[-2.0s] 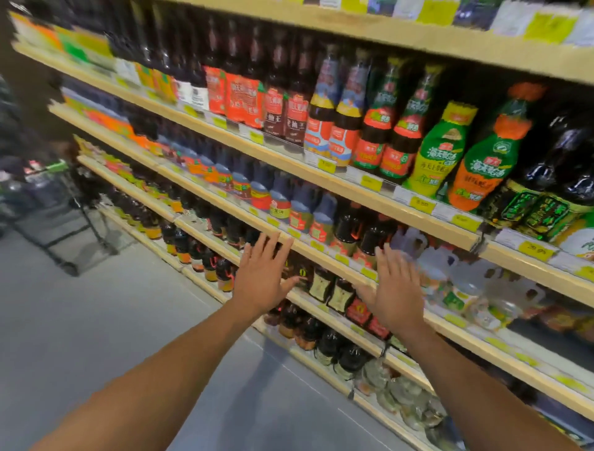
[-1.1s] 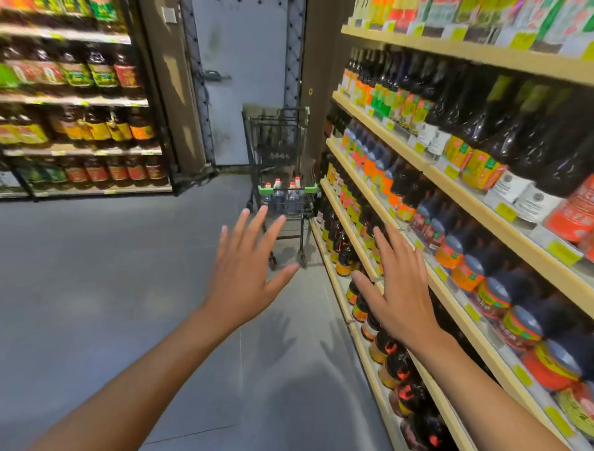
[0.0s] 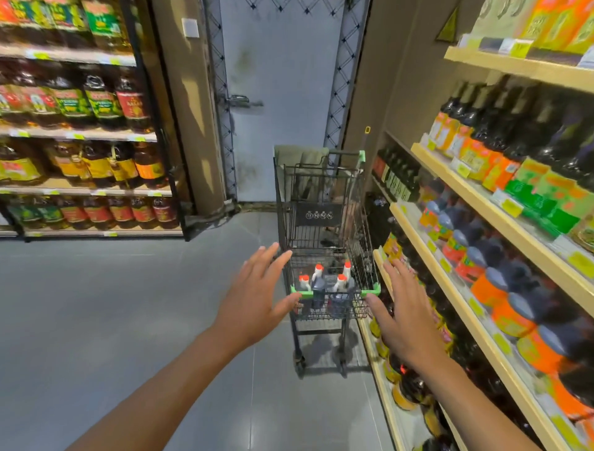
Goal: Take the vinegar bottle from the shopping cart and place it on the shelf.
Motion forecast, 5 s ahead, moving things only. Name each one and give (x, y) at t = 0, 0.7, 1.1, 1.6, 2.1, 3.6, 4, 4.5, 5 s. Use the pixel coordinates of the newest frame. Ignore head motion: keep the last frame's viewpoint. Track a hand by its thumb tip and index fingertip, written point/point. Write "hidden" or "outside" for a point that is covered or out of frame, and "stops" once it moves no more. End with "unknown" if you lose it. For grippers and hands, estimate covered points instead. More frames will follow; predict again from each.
vinegar jug with orange label and yellow circle: (340, 298) (340, 298) (340, 298) (337, 296) (336, 282) (313, 241) (315, 234) (335, 195) (372, 159)
vinegar jug with red-orange label: (347, 281) (347, 281) (347, 281) (347, 281) (347, 281) (345, 282) (348, 271) (369, 198) (411, 162)
left hand: (298, 290)/(286, 249) (324, 211)/(321, 193) (316, 218)/(319, 210) (302, 241)/(309, 239) (307, 240)/(308, 241) (322, 211)/(326, 223) (323, 205)/(328, 216) (338, 162)/(343, 176) (371, 122)/(378, 131)
right hand: (371, 291)/(386, 262) (362, 229)/(373, 224) (348, 256)/(349, 256) (332, 270)/(335, 274) (343, 255)/(345, 252) (330, 276)/(352, 281) (334, 264)/(349, 269) (360, 193)/(368, 194) (398, 133)/(424, 156)

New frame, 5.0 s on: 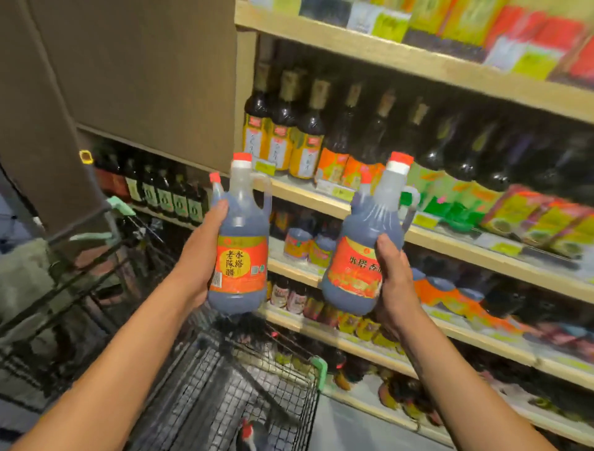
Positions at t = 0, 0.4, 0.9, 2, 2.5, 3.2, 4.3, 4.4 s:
vinegar jug with orange label and yellow circle: (239, 249) (397, 314) outside outside hidden hidden outside outside
vinegar jug with red-orange label: (366, 249) (540, 349) outside hidden hidden hidden hidden hidden
left hand: (226, 204)/(250, 214) (389, 254)/(408, 267) outside outside unknown
right hand: (372, 238)/(363, 226) (580, 345)/(517, 308) outside unknown

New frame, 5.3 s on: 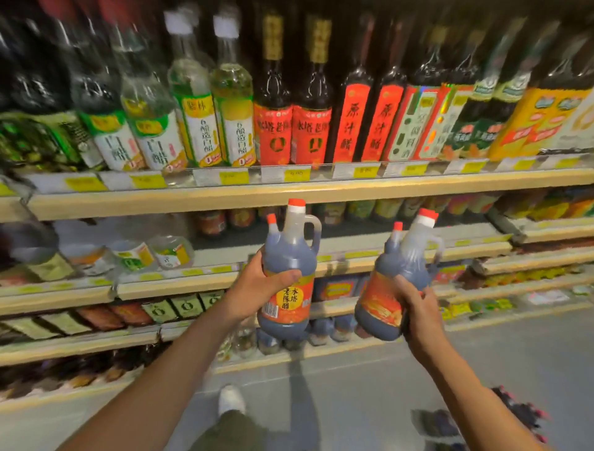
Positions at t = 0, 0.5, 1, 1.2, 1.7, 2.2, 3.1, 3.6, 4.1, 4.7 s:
vinegar jug with orange label and yellow circle: (289, 281) (201, 300) (157, 300) (152, 297) (142, 290) (124, 299) (154, 290) (210, 283) (237, 282) (249, 260)
vinegar jug with red-orange label: (394, 285) (290, 267) (240, 243) (244, 240) (255, 234) (219, 238) (198, 236) stops
left hand: (306, 275)/(294, 249) (214, 295)/(206, 264) (180, 292)/(166, 270) (172, 292)/(158, 271) (157, 285)/(150, 266) (136, 291)/(129, 278) (167, 285)/(159, 267) (219, 279)/(214, 258) (247, 276)/(243, 259) (256, 272)/(248, 243)
right hand: (391, 279)/(390, 266) (285, 283)/(297, 247) (247, 268)/(246, 229) (252, 260)/(255, 232) (260, 246)/(274, 243) (222, 245)/(248, 242) (217, 243)/(229, 233) (235, 291)/(227, 288) (239, 288)/(234, 276) (251, 277)/(246, 253)

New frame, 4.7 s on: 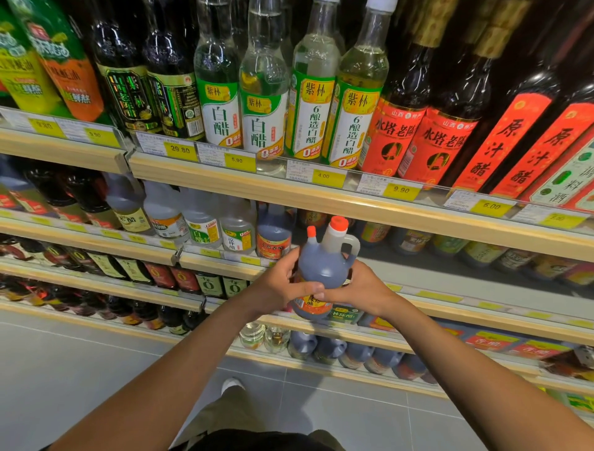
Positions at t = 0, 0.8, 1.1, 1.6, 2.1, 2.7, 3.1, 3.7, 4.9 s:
vinegar jug with orange label and yellow circle: (321, 274) (345, 243) (340, 245) (312, 237) (307, 236) (311, 240) (311, 240) hidden hidden
left hand: (321, 288)/(320, 252) (265, 264)/(268, 247) (266, 266)/(267, 244) (264, 260)/(263, 238) (266, 260)/(263, 237) (268, 283)/(258, 245) (153, 315)/(124, 257) outside outside
right hand: (315, 291)/(315, 263) (338, 268)/(344, 252) (339, 256)/(348, 255) (313, 245)/(324, 246) (309, 254)/(316, 241) (321, 290)/(342, 232) (212, 300)/(212, 232) outside outside

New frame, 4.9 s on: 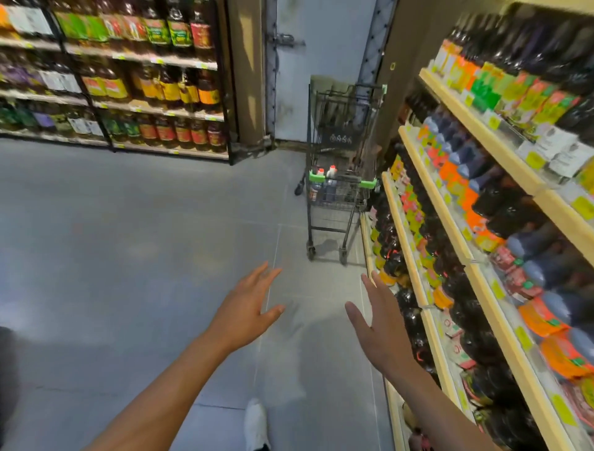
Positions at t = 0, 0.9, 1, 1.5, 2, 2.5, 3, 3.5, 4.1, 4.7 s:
vinegar jug with yellow-topped red label: (330, 184) (330, 184) (330, 184) (330, 184) (330, 184) (330, 184) (328, 183) (333, 172) (326, 166) (324, 164)
left hand: (281, 305)/(276, 267) (300, 162)/(297, 144) (302, 154)/(300, 137) (305, 129)/(308, 119) (320, 131)/(326, 125) (331, 132)/(338, 132) (324, 143)/(331, 145) (335, 140)/(333, 149) stops
right hand: (349, 301)/(363, 274) (347, 167)/(358, 158) (346, 160)/(357, 151) (335, 145)/(344, 141) (338, 158)/(338, 156) (334, 146)/(331, 152) (330, 156)/(334, 157) (344, 146)/(343, 146) (347, 136)/(346, 138) (318, 170)/(325, 177)

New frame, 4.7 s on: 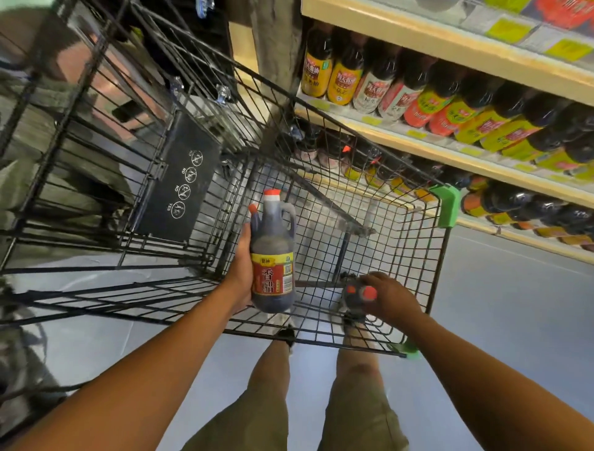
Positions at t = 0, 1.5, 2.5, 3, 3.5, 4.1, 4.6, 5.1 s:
vinegar jug with yellow-topped red label: (272, 259) (327, 171) outside outside outside outside outside outside
vinegar jug with red and olive-yellow label: (361, 297) (434, 162) outside outside outside outside outside outside
left hand: (249, 224)/(282, 238) (346, 101)/(381, 158) outside outside outside outside outside outside
right hand: (353, 310)/(358, 286) (435, 177)/(475, 83) outside outside outside outside outside outside

